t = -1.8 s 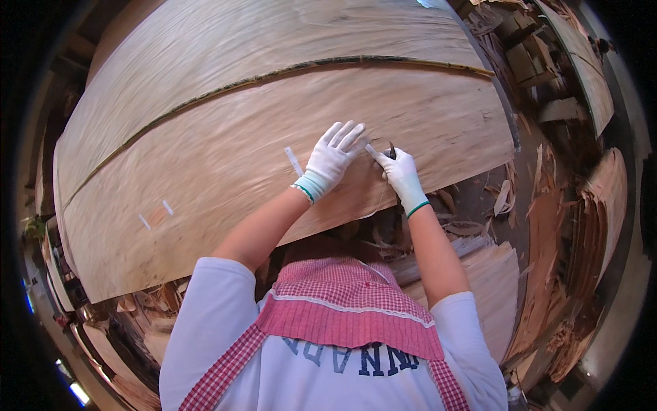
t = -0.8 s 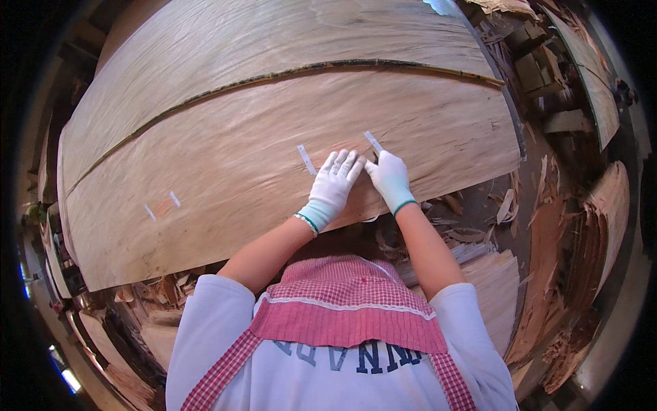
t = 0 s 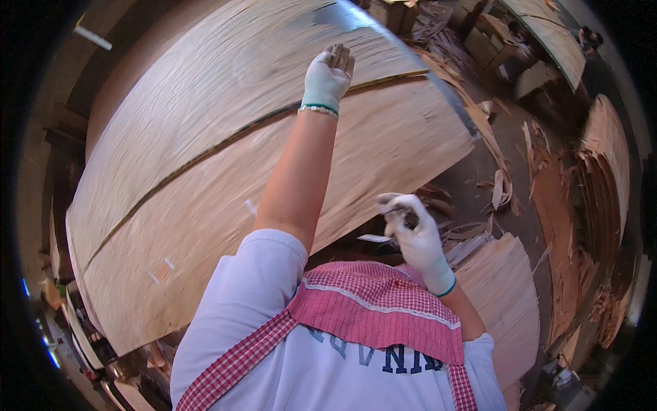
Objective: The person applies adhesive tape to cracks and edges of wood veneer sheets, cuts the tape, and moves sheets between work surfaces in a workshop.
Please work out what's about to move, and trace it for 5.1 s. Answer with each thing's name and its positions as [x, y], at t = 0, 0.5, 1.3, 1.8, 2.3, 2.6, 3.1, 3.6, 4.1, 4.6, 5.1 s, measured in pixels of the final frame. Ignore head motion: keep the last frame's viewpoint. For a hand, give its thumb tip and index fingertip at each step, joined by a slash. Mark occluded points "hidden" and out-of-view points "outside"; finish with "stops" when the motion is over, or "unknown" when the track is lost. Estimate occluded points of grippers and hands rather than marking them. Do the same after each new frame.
small dark knife: [409, 218] [510, 180] [515, 55] [474, 2] outside outside outside outside outside [201, 28] [205, 34]
white tape strip: [374, 238] [495, 174] [478, 35] outside outside outside outside [265, 0] outside [206, 31] [211, 37]
left hand: [326, 53]/[332, 45] [430, 40]/[434, 35] [383, 8]/[386, 5] [460, 26]/[449, 29] outside outside outside [267, 2]/[264, 3] outside/[266, 2] [220, 34]/[211, 40] [214, 38]/[205, 46]
right hand: [389, 214]/[386, 208] [496, 182]/[495, 171] [511, 58]/[509, 57] [472, 2]/outside outside outside outside outside/[261, 0] outside [205, 28]/[205, 29] [211, 34]/[210, 38]

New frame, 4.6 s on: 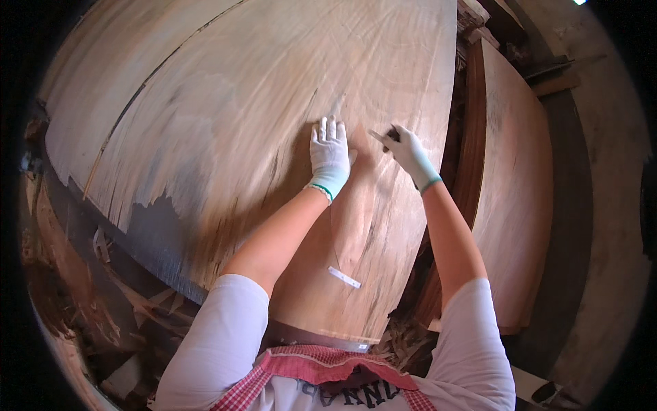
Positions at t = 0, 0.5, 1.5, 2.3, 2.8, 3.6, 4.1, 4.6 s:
small dark knife: [392, 136] [387, 144] [384, 216] [274, 384] [291, 405] outside outside outside
white tape strip: [376, 136] [368, 142] [377, 223] hidden hidden hidden hidden hidden
long reddish veneer sheet: outside outside outside outside outside outside outside [335, 387]
left hand: [351, 150]/[339, 121] [357, 141]/[359, 122] [366, 224]/[374, 210] [301, 220]/[304, 203] [340, 293]/[351, 281] [239, 384]/[245, 382] outside outside
right hand: [381, 136]/[386, 142] [370, 145]/[374, 146] [374, 222]/[379, 227] [276, 388]/[269, 386] [288, 404]/[289, 403] outside outside outside

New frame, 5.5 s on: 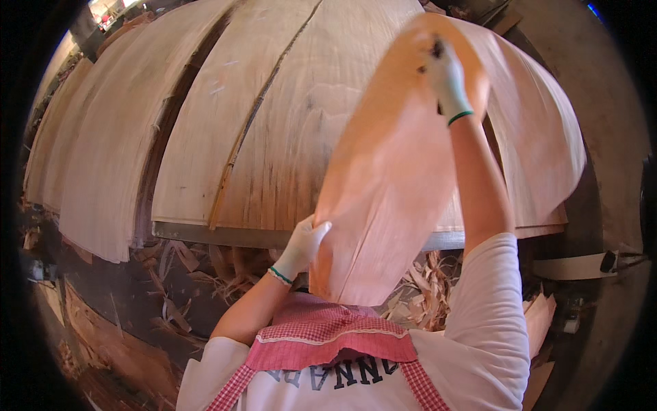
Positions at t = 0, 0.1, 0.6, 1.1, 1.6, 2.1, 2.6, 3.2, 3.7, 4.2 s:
small dark knife: [437, 51] [394, 95] [402, 267] [416, 214] [410, 218] [427, 230] [354, 211] [335, 127] [372, 239] [357, 134]
long reddish veneer sheet: [400, 144] [390, 128] [363, 141] [351, 145] [360, 152] [353, 149] [347, 133] stops
left hand: [330, 225]/[337, 219] [319, 213]/[325, 209] [313, 214]/[316, 212] [306, 164]/[301, 161] [305, 164]/[297, 159] [305, 163]/[304, 145] [325, 117]/[335, 110] [336, 125]/[342, 113] [338, 127]/[339, 104] [333, 127]/[339, 103]
right hand: [427, 59]/[434, 47] [390, 101]/[391, 89] [392, 265]/[392, 264] [406, 213]/[406, 212] [401, 219]/[408, 220] [418, 232]/[420, 232] [350, 220]/[356, 223] [330, 134]/[335, 138] [366, 242]/[369, 242] [362, 142]/[369, 144]

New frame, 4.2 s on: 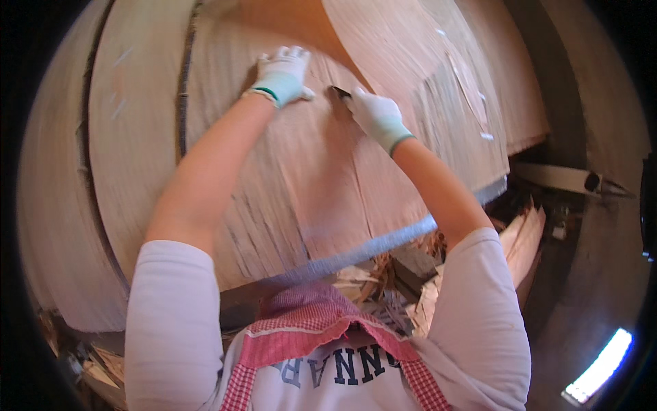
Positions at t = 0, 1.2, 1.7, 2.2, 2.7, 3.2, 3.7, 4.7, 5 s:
small dark knife: [343, 95] outside hidden [599, 288] [533, 368] [467, 372] [483, 360] [392, 370] [420, 322]
long reddish veneer sheet: [344, 123] [343, 36] [500, 12] [588, 177] [517, 274] [467, 294] [455, 315] [471, 305] [471, 305]
left hand: [307, 96]/[306, 54] [332, 132]/[333, 119] [331, 124]/[332, 113] [316, 102]/[314, 94] [450, 197]/[455, 183] [453, 248]/[455, 241] [471, 223]/[467, 220] [325, 232]/[331, 226] [292, 272]/[296, 265]
right hand: [353, 105]/[362, 105] outside unknown

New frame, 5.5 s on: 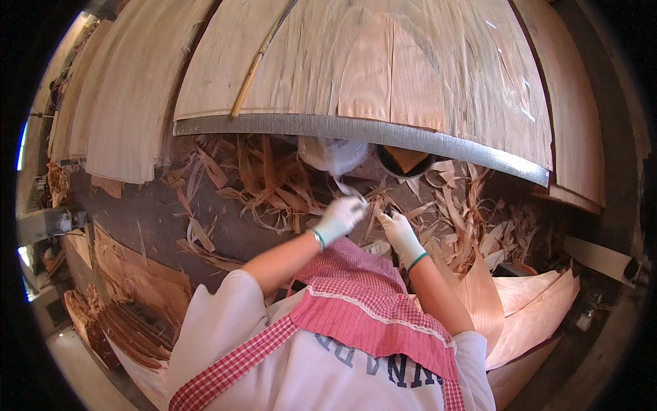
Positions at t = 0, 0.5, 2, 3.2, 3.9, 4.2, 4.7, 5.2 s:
small dark knife: [389, 212] [473, 244] [472, 204] [432, 143] [441, 41] [418, 29] [440, 9] [332, 80]
long white tape strip: [347, 189] [408, 236] [428, 172] [413, 135] [419, 39] [392, 24] [404, 10] [303, 89]
left hand: [364, 214]/[361, 210] [376, 236]/[377, 230] [390, 156]/[383, 153] [394, 115]/[391, 110] [396, 33]/[386, 26] [364, 12]/[356, 5] [365, 13]/[361, 10] [278, 114]/[268, 104]
right hand: [380, 213]/[378, 220] [470, 247]/[465, 242] [468, 194]/[467, 193] [423, 148]/[417, 146] [435, 43]/[434, 46] [407, 29]/[407, 33] [428, 11]/[428, 15] [317, 87]/[324, 91]

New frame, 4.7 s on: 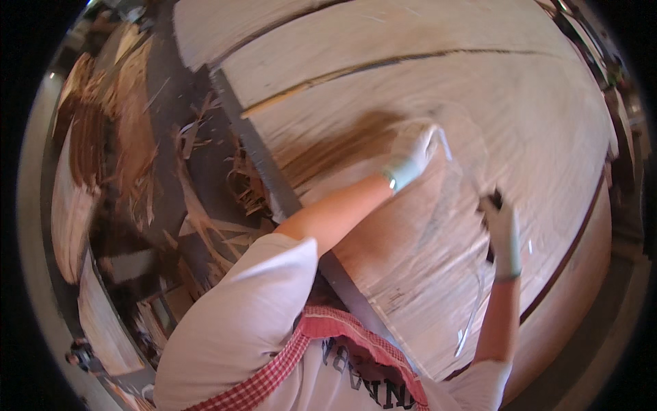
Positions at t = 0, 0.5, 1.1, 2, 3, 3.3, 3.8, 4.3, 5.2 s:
small dark knife: [495, 206] [331, 169] [368, 242] [364, 238] [439, 231] [494, 344] [392, 281] [467, 404] [406, 289]
long white tape strip: [464, 173] [305, 151] [328, 190] [343, 225] [406, 261] [436, 314] [420, 310] [434, 399] [398, 291]
left hand: [431, 139]/[432, 132] [269, 151]/[270, 136] unknown
right hand: [481, 196]/[479, 197] [314, 162]/[319, 169] [357, 240]/[362, 242] [360, 237]/[366, 231] [430, 230]/[435, 233] [488, 332]/[489, 327] [388, 280]/[395, 282] [466, 395]/[469, 392] [400, 290]/[406, 296]

